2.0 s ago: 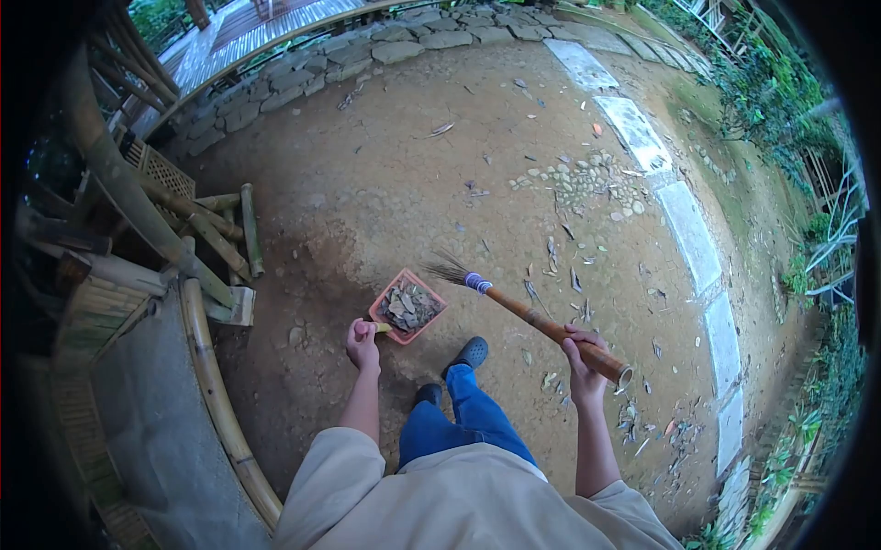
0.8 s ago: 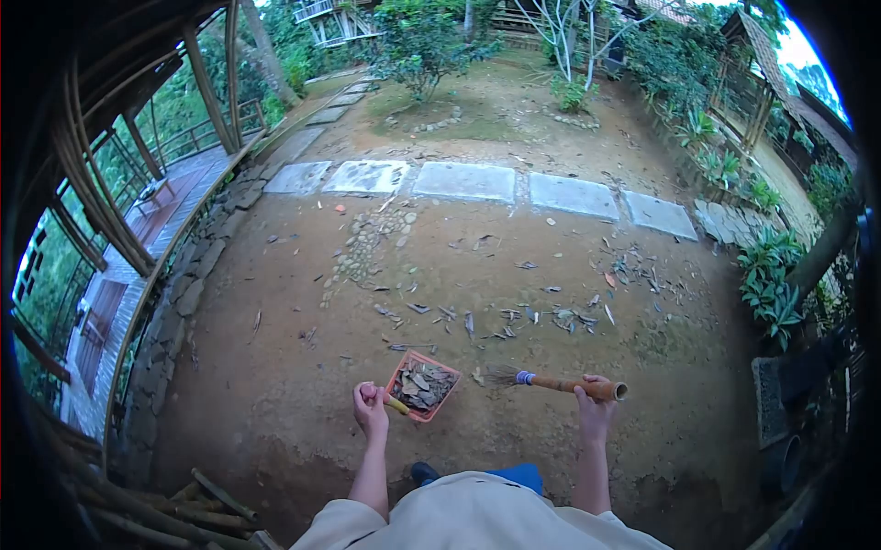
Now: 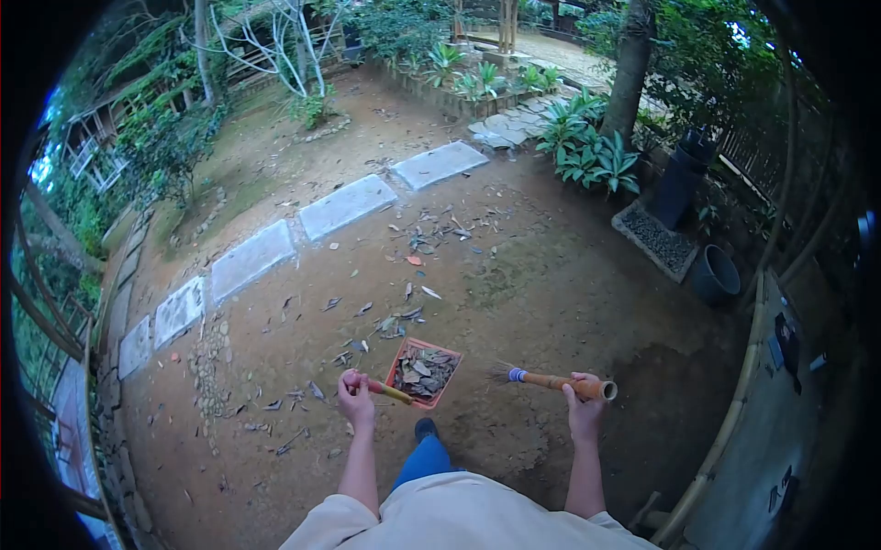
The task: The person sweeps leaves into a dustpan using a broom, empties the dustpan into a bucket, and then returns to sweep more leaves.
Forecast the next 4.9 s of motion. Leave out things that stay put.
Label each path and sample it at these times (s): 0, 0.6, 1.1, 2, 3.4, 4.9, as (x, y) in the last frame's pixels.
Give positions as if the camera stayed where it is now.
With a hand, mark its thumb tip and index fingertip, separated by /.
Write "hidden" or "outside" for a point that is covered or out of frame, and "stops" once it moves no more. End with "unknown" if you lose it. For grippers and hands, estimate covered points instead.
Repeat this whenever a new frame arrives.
orange dustpan with yellow handle: (420, 374) (518, 284) (564, 218) (643, 190) (724, 200) (752, 205)
bamboo-handled broom: (551, 382) (610, 315) (639, 258) (692, 234) (749, 223) (762, 221)
pile of dry leaves: (424, 371) (506, 325) (540, 276) (603, 244) (688, 244) (724, 259)
left hand: (364, 375)/(354, 371) (479, 265)/(471, 259) (543, 207)/(538, 199) (625, 180)/(622, 173) (714, 188)/(712, 184) (747, 209)/(750, 210)
right hand: (565, 388)/(577, 378) (623, 320)/(633, 313) (648, 267)/(657, 263) (697, 238)/(703, 236) (753, 226)/(756, 225) (763, 222)/(766, 223)

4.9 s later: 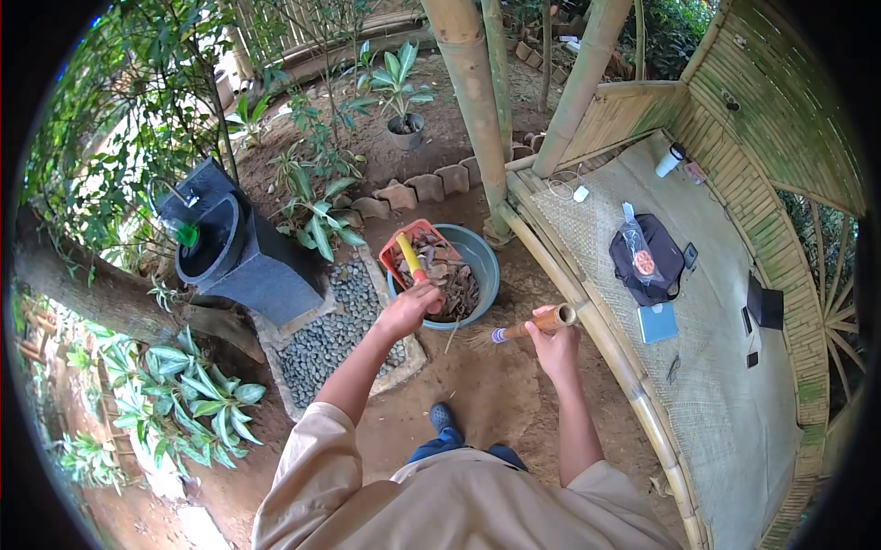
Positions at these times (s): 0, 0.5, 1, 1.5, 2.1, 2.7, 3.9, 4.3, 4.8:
orange dustpan with yellow handle: (418, 257) (429, 265) (439, 286) (425, 330) outside outside outside outside outside
bamboo-handled broom: (526, 329) (518, 336) (525, 348) (542, 389) (473, 543) outside outside outside outside
pile of dry leaves: (435, 269) (455, 292) (456, 305) (456, 305) (456, 305) (456, 305) hidden hidden hidden
left hand: (428, 307)/(439, 300) (442, 326)/(447, 323) (434, 330)/(445, 325) (399, 349)/(387, 341) outside outside outside outside unknown
right hand: (529, 325)/(540, 314) (525, 331)/(535, 320) (532, 343)/(541, 332) (548, 379)/(560, 366) (474, 537)/(472, 528) outside outside outside unknown

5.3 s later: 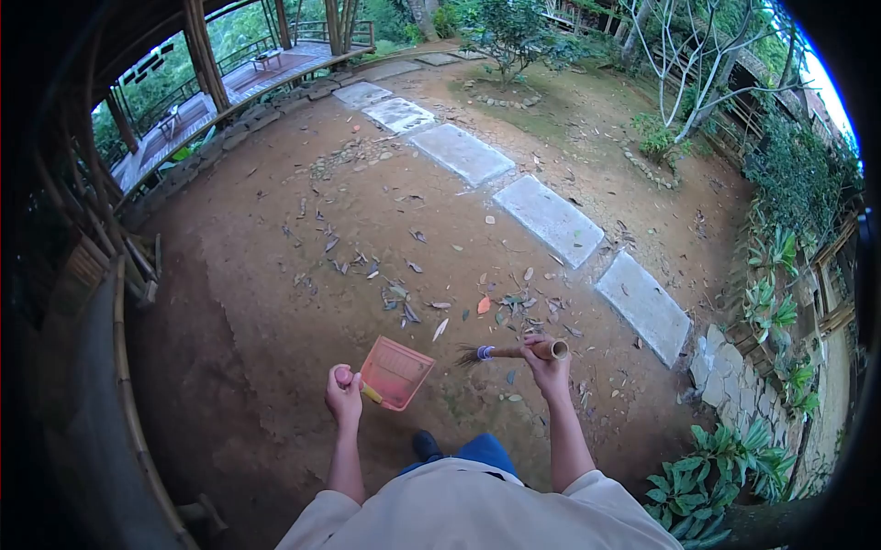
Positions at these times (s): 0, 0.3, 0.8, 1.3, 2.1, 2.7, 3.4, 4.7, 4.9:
orange dustpan with yellow handle: (394, 374) (370, 346) (344, 292) (293, 265) (255, 266) (257, 269) (258, 277) (240, 281) (241, 284)
bamboo-handled broom: (512, 352) (474, 311) (416, 230) (345, 190) (272, 202) (262, 205) (262, 213) (241, 210) (241, 211)
small bunch of fallen leaves: hidden hidden hidden hidden hidden (257, 259) (255, 270) (242, 285) (242, 285)
left hand: (355, 374)/(346, 368) (337, 350)/(327, 345) (309, 295)/(298, 292) (267, 271)/(257, 270) (255, 276)/(249, 275) (255, 281)/(249, 280) (255, 291)/(249, 291) (237, 296)/(232, 296) (239, 299)/(233, 299)
right hand: (523, 349)/(530, 344) (487, 311)/(493, 305) (422, 225)/(426, 220) (352, 188)/(352, 183) (279, 206)/(279, 202) (275, 203)/(274, 198) (276, 206)/(275, 202) (251, 207)/(250, 203) (251, 210)/(250, 207)

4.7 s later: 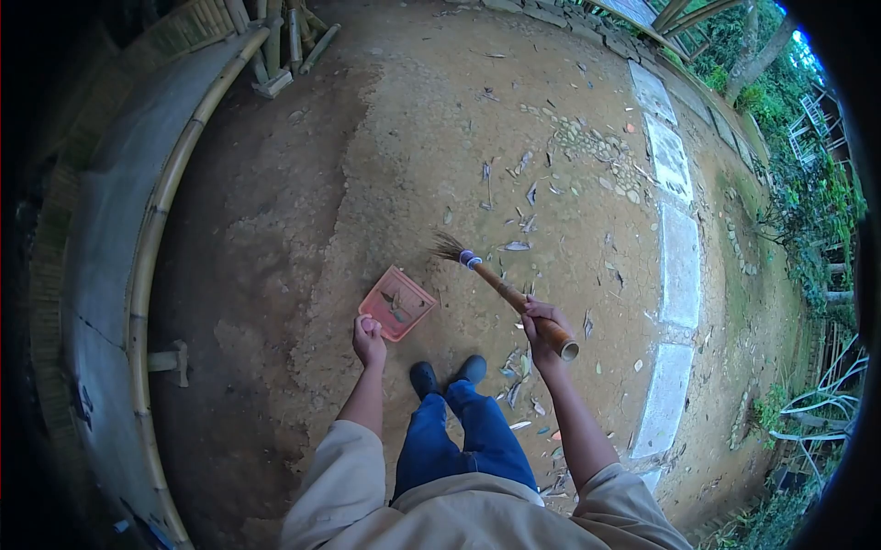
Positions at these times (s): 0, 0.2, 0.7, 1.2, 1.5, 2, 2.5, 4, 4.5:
orange dustpan with yellow handle: (396, 304) (394, 299) (406, 284) (431, 245) (437, 243) (435, 225) (435, 220) (457, 104) (450, 73)
bamboo-handled broom: (502, 290) (497, 274) (509, 265) (537, 229) (538, 235) (535, 188) (527, 190) (584, 80) (558, 50)
small bunch of fallen leaves: (395, 304) (395, 304) (410, 280) (425, 254) (447, 228) (433, 231) (434, 221) (450, 110) (444, 77)
left hand: (378, 325)/(370, 318) (376, 320)/(367, 313) (379, 299)/(370, 292) (413, 269)/(405, 260) (415, 262)/(406, 254) (416, 245)/(408, 237) (417, 238)/(409, 229) (421, 98)/(412, 92) (424, 72)/(417, 68)
right hand: (523, 316)/(529, 313) (515, 300)/(520, 296) (538, 279)/(542, 275) (549, 252)/(552, 248) (571, 255)/(576, 250) (553, 210)/(559, 207) (543, 207)/(548, 203) (600, 87)/(609, 85) (574, 59)/(581, 56)

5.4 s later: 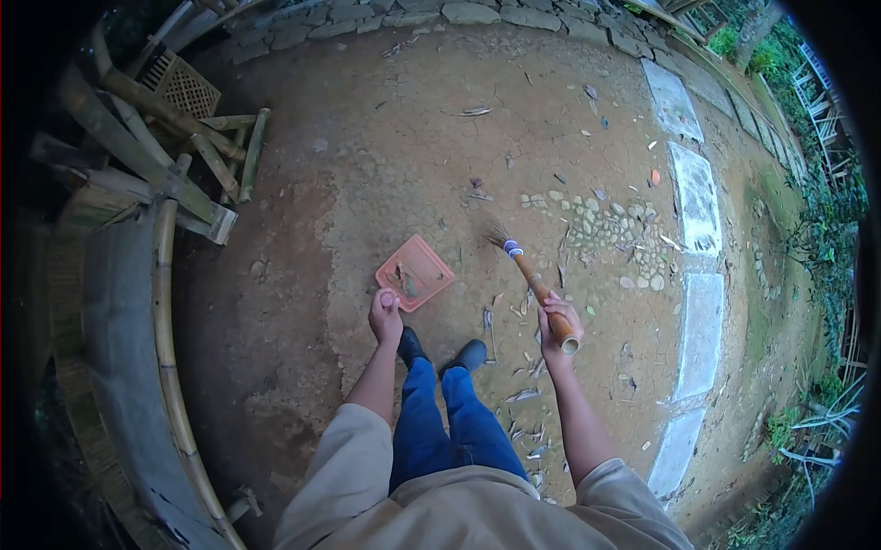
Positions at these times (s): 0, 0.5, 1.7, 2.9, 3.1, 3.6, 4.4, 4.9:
orange dustpan with yellow handle: (414, 274) (413, 266) (379, 258) (317, 100) (308, 87) (296, 68) (313, 63) (316, 59)
bamboo-handled broom: (533, 279) (509, 303) (504, 294) (429, 28) (406, 13) outside (344, 3) (350, 0)
small bunch of fallen leaves: (407, 280) (407, 272) (374, 266) (312, 105) (303, 91) (291, 72) (311, 63) (311, 63)
left hand: (397, 299)/(389, 292) (390, 289)/(383, 280) (341, 273)/(331, 263) (274, 114)/(265, 110) (272, 98)/(265, 95) (275, 79)/(269, 76) (299, 75)/(294, 72) (302, 71)/(297, 67)
right hand: (543, 310)/(548, 310) (543, 350)/(551, 352) (547, 351)/(562, 351) (455, 35)/(462, 31) (431, 18)/(438, 12) outside outside (357, 5)/(358, 1)

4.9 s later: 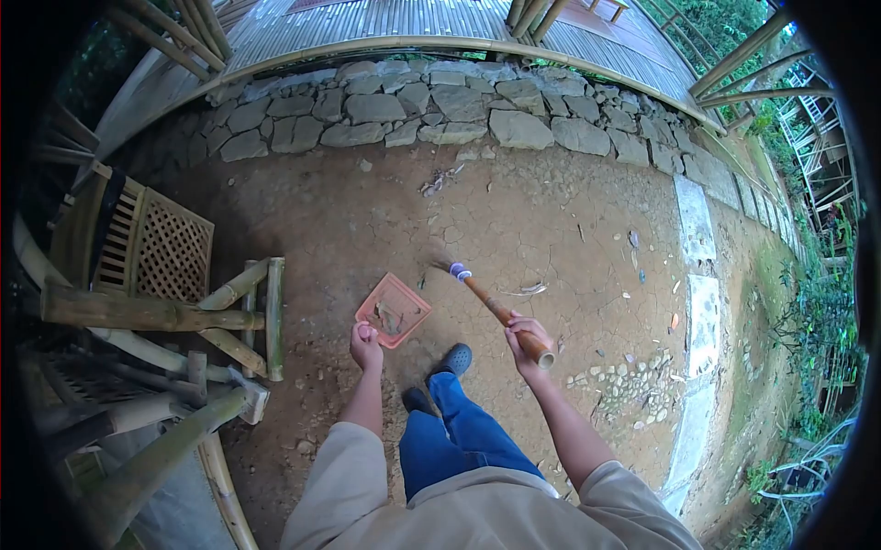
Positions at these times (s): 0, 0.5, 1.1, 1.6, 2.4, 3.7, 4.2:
orange dustpan with yellow handle: (392, 311) (402, 305) (414, 243) (390, 182) (375, 157) (374, 166) (368, 169)
bamboo-handled broom: (490, 302) (549, 308) (589, 255) (541, 154) (480, 99) (473, 113) (467, 119)
small bunch of fallen leaves: (390, 319) (401, 313) (410, 251) (384, 188) (368, 160) (367, 168) (367, 168)
left hand: (376, 332)/(367, 324) (372, 324)/(360, 317) (367, 249)/(355, 237) (353, 182)/(346, 172) (352, 167)/(346, 159) (350, 179)/(344, 172) (347, 184)/(341, 176)
right hand: (509, 331)/(514, 330) (583, 338)/(591, 338) (611, 275)/(618, 273) (559, 167)/(567, 166) (490, 111)/(495, 109) (491, 127)/(496, 124) (477, 133)/(481, 130)

